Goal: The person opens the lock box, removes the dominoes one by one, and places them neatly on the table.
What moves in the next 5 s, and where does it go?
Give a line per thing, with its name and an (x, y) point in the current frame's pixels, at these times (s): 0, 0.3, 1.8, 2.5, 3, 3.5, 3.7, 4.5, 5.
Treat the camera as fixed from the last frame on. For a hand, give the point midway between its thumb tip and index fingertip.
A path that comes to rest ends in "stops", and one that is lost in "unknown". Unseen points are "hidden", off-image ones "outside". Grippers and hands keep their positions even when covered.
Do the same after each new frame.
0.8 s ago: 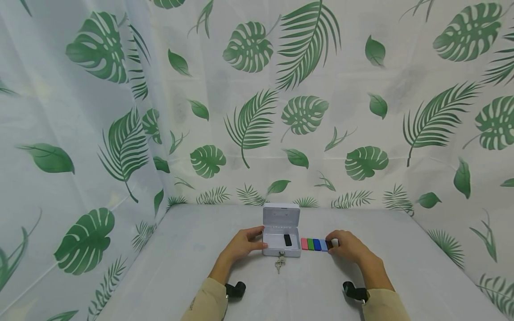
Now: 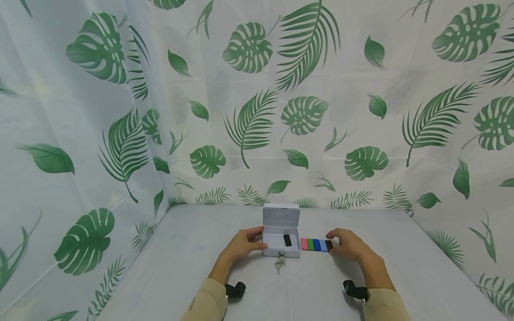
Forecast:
right hand: (336, 245) (337, 245) (314, 232) (307, 231) (303, 232) (300, 234) (299, 235) (296, 238) (295, 239)

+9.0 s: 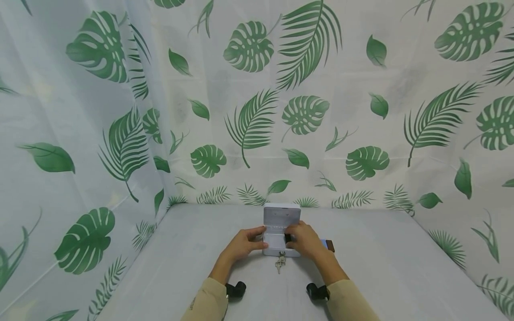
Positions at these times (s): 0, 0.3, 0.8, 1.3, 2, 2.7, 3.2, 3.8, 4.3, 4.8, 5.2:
black domino: (288, 238) (288, 237) (288, 236) (289, 235) (294, 234) (301, 231) (305, 230) (311, 229) (315, 231) (321, 232) (325, 234)
right hand: (294, 239) (294, 238) (295, 236) (295, 236) (300, 234) (308, 231) (312, 230) (317, 230) (322, 232) (326, 233) (331, 235)

